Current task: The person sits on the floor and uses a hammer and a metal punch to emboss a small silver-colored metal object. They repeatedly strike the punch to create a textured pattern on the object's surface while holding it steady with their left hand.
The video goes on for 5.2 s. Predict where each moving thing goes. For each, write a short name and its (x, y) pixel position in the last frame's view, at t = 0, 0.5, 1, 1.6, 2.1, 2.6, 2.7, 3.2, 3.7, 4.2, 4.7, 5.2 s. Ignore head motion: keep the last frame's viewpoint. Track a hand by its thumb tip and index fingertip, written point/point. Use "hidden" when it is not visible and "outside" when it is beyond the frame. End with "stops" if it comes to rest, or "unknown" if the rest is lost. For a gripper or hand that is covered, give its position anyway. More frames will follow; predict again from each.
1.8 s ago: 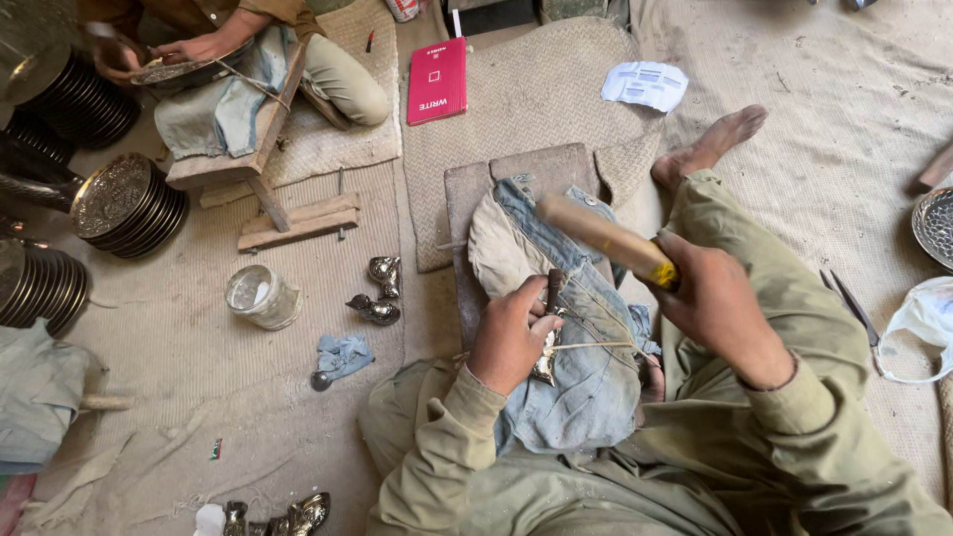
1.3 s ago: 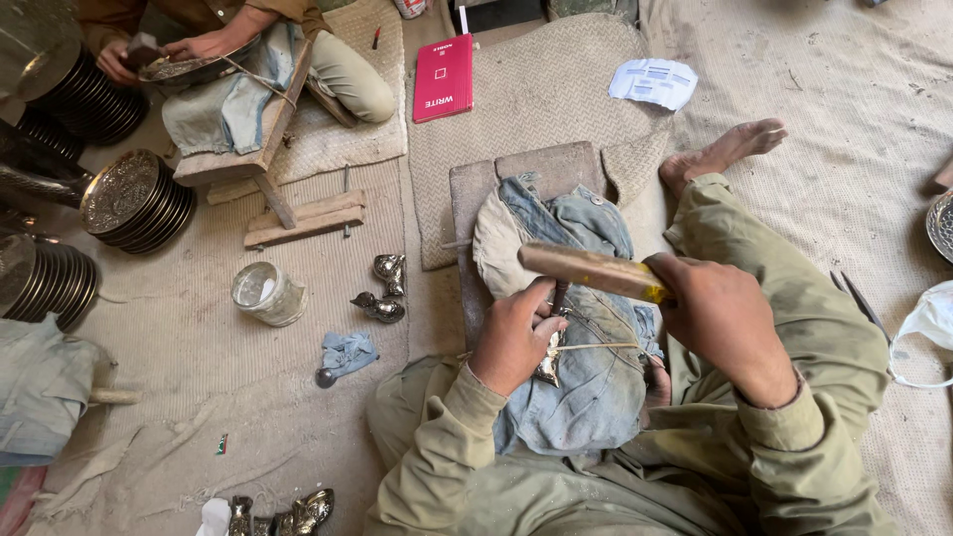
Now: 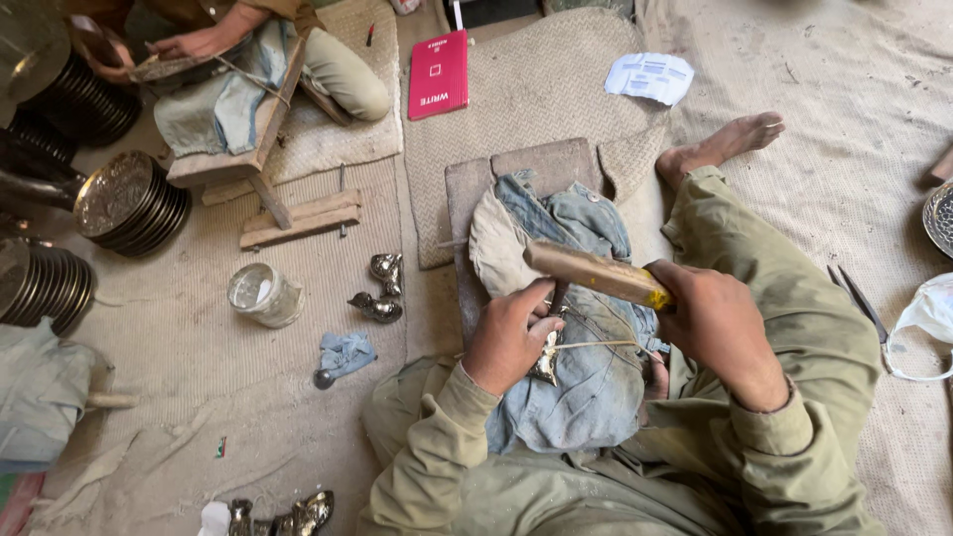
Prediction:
wooden stick hammer with yellow end: (599, 274) (614, 258) (597, 276) (668, 375) (586, 309) (606, 220) (605, 231) (609, 230) (583, 207) (608, 233) (589, 215) (609, 240)
dark metal punch: (557, 299) (560, 299) (558, 299) (452, 321) (488, 302) (509, 278) (508, 276) (504, 275) (505, 274) (506, 278) (506, 275) (512, 282)
left hand: (562, 324)/(555, 285) (562, 325)/(559, 288) (562, 325)/(559, 287) (483, 321)/(460, 303) (515, 309)/(496, 296) (531, 300)/(513, 269) stops
right hand: (661, 306)/(650, 275) (652, 297)/(653, 274) (654, 306)/(649, 282) (561, 376)/(573, 367) (640, 341)/(614, 294) (649, 261)/(622, 207) (657, 251)/(612, 192) (644, 244)/(591, 193) (635, 232)/(588, 190) (643, 239)/(591, 198) (648, 246)/(595, 204) (651, 247)/(602, 205)

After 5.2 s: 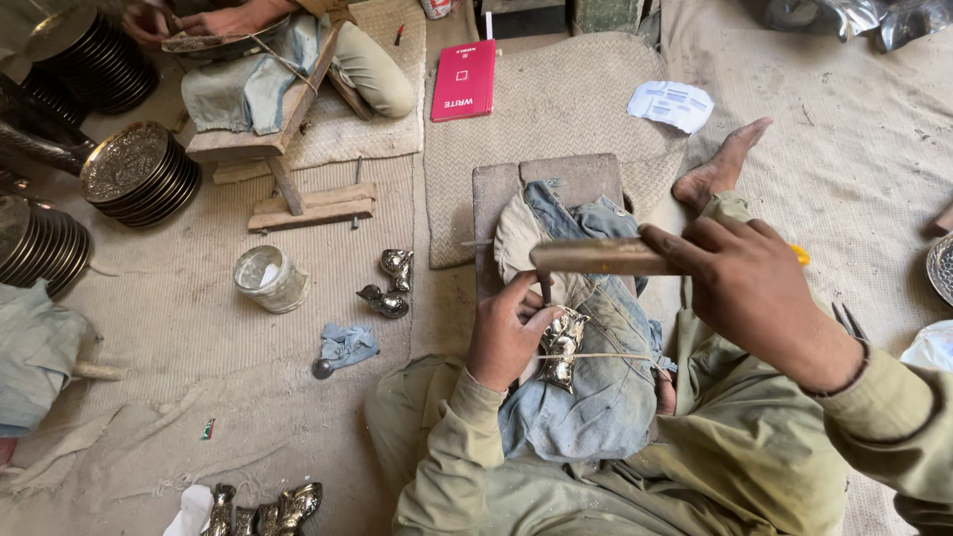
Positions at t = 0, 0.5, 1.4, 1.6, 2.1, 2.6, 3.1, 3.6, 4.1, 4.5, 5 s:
wooden stick hammer with yellow end: (652, 256) (648, 282) (645, 290) (644, 291) (649, 292) (659, 276) (661, 296) (640, 307) (629, 288) (623, 302) (633, 298)
dark metal punch: (545, 289) (546, 297) (547, 308) (546, 308) (549, 311) (551, 310) (556, 312) (529, 326) stops
left hand: (562, 310)/(549, 274) (559, 320)/(553, 290) (561, 324)/(551, 298) (560, 327)/(551, 293) (561, 326)/(550, 302) (558, 332)/(558, 296) (558, 333)/(557, 302) (547, 335)/(540, 317) (548, 336)/(538, 315) (547, 335)/(539, 316) (548, 334)/(539, 322)
right hand: (693, 267)/(651, 221) (695, 308)/(660, 258) (695, 313)/(663, 252) (698, 313)/(662, 254) (697, 316)/(664, 261) (701, 318)/(670, 261) (698, 325)/(687, 275) (684, 318)/(636, 274) (679, 315)/(642, 253) (676, 317)/(630, 260) (687, 318)/(637, 262)

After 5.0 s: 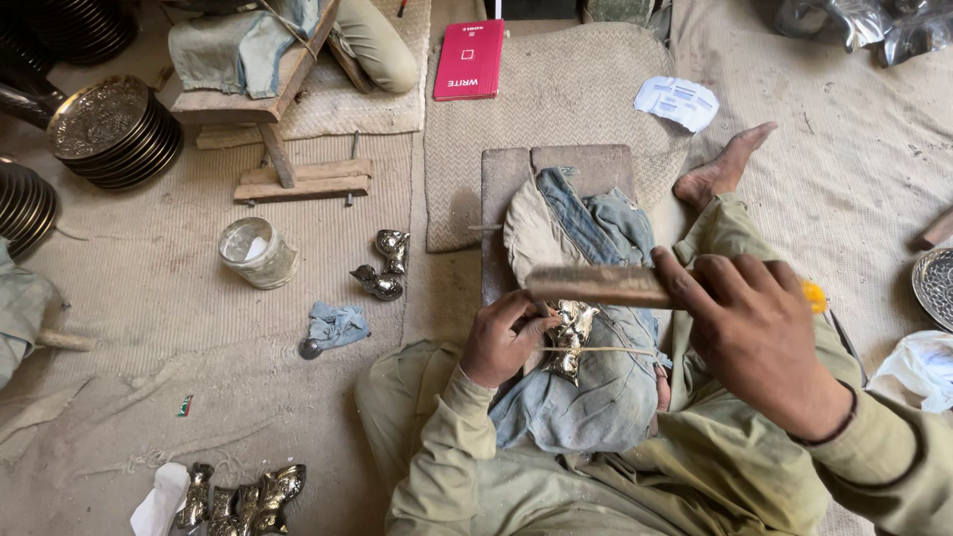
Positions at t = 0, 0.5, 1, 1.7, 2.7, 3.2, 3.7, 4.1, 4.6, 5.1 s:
wooden stick hammer with yellow end: (652, 287) (653, 294) (655, 297) (712, 311) (784, 360) (626, 301) (565, 215) (571, 219) (589, 229) (592, 235)
dark metal punch: (541, 310) (542, 317) (542, 315) (542, 313) (460, 281) (509, 302) (510, 287) stops
left hand: (555, 319)/(546, 308) (556, 320)/(550, 298) (554, 321)/(551, 303) (552, 328)/(550, 312) (489, 290)/(470, 274) (536, 311)/(512, 290) (539, 302)/(518, 282) (541, 300)/(518, 279) (541, 303)/(521, 281) (544, 300)/(526, 281)
right hand: (704, 311)/(662, 250) (706, 313)/(667, 249) (707, 324)/(669, 258) (718, 329)/(719, 264) (688, 373)/(702, 342) (631, 345)/(630, 326) (607, 219)/(598, 211) (609, 219)/(605, 216) (613, 223)/(608, 213) (624, 231)/(623, 224)

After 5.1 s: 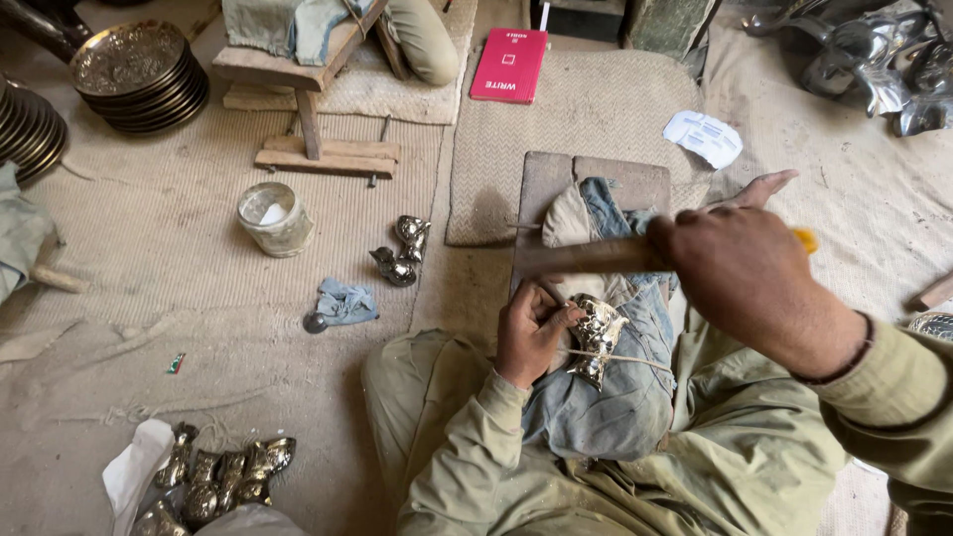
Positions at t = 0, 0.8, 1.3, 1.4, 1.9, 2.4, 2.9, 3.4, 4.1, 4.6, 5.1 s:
wooden stick hammer with yellow end: (643, 253) (668, 262) (616, 222) (618, 229) (667, 303) (734, 239) (701, 241) (684, 272) (705, 246) (700, 257) (681, 292)
dark metal punch: (552, 292) (550, 290) (545, 286) (542, 284) (589, 279) (599, 282) (597, 278) (598, 280) (596, 282) (591, 285) (559, 284)
left hand: (582, 310)/(564, 289) (573, 306)/(560, 282) (571, 305)/(554, 286) (573, 307)/(553, 288) (596, 313)/(603, 281) (604, 317)/(613, 279) (601, 314)/(609, 278) (602, 313)/(611, 279) (599, 316)/(614, 280) (597, 317)/(603, 288) (579, 307)/(572, 289)
right hand: (678, 253)/(676, 246) (691, 256)/(701, 251) (642, 215)/(639, 215) (646, 231)/(649, 229) (698, 340)/(703, 320) (731, 285)/(737, 258) (733, 298)/(727, 273) (732, 299)/(725, 270) (735, 297)/(732, 269) (743, 297)/(739, 271) (717, 335)/(722, 304)

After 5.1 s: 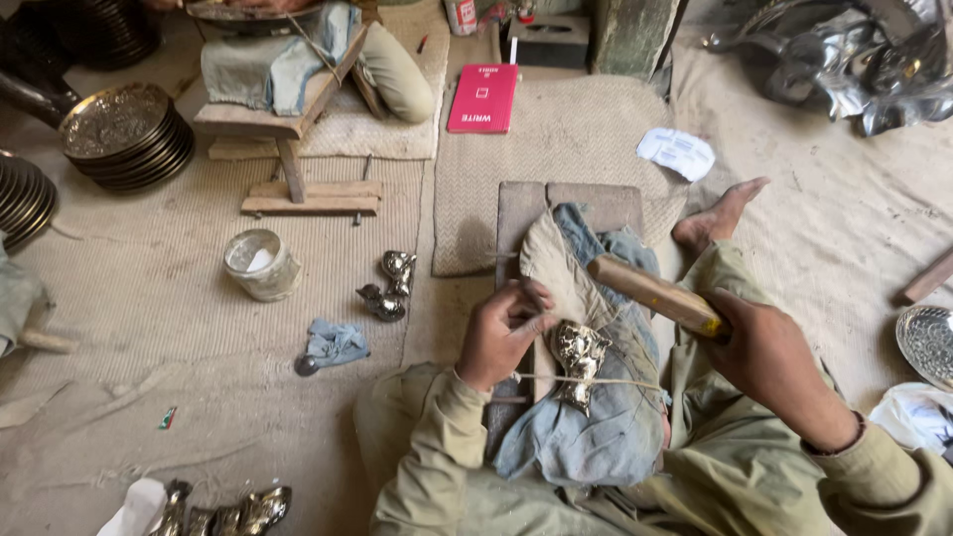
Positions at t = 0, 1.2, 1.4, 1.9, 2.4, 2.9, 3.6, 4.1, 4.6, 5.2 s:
wooden stick hammer with yellow end: (657, 296) (566, 277) (567, 277) (594, 282) (583, 283) (606, 286) (572, 287) (550, 325) (737, 448) (670, 284)
dark metal punch: (535, 298) (519, 320) (519, 321) (524, 321) (523, 319) (524, 315) (514, 320) (523, 313) (532, 306) (601, 286)
left hand: (556, 319)/(547, 302) (552, 319)/(528, 313) (553, 320)/(530, 311) (553, 324)/(533, 309) (554, 320)/(537, 314) (552, 322)/(537, 313) (549, 320)/(528, 314) (529, 330)/(492, 313) (561, 316)/(538, 289) (610, 319)/(607, 276)
right hand: (694, 336)/(697, 305) (595, 297)/(542, 248) (597, 298)/(548, 250) (606, 302)/(559, 251) (601, 304)/(556, 255) (622, 306)/(584, 252) (563, 311)/(538, 268) (643, 347)/(606, 292) (638, 413)/(658, 405) (685, 323)/(699, 304)

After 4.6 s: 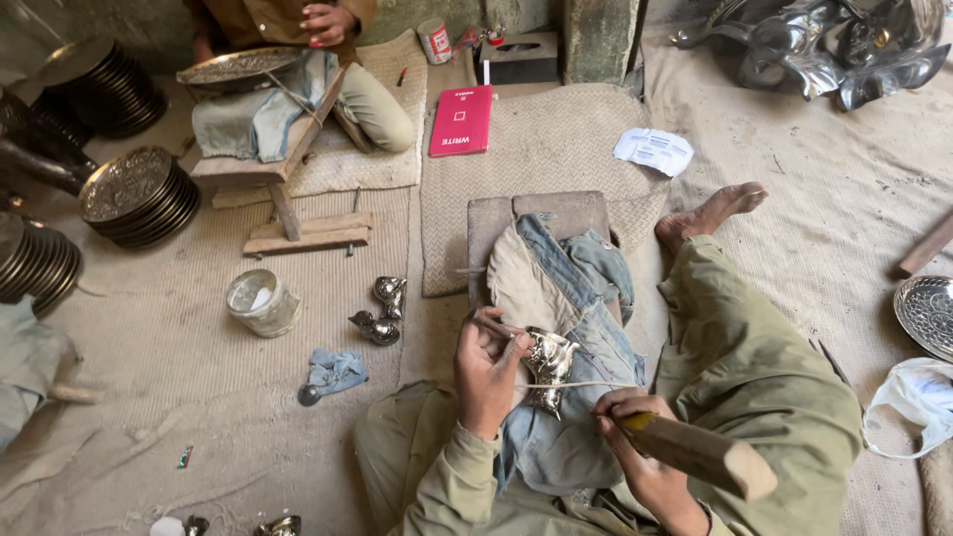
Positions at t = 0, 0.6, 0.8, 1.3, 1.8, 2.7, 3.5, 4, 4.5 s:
wooden stick hammer with yellow end: (697, 453) (627, 296) (650, 253) (616, 289) (613, 282) (637, 260) (676, 249) (628, 269) (662, 245)
dark metal punch: (497, 328) (557, 304) (558, 303) (554, 301) (554, 300) (553, 302) (558, 303) (556, 295) (563, 296)
left hand: (524, 335)/(502, 311) (568, 335)/(563, 294) (566, 336)/(561, 297) (563, 330)/(558, 296) (565, 329)/(559, 292) (560, 330)/(565, 298) (565, 335)/(569, 302) (570, 324)/(569, 294) (568, 327)/(563, 289)
right hand: (603, 424)/(619, 415) (643, 333)/(656, 313) (643, 309)/(656, 288) (662, 305)/(659, 282) (654, 307)/(654, 283) (652, 305)/(657, 287) (658, 310)/(655, 291) (643, 310)/(650, 291) (638, 304)/(645, 285)

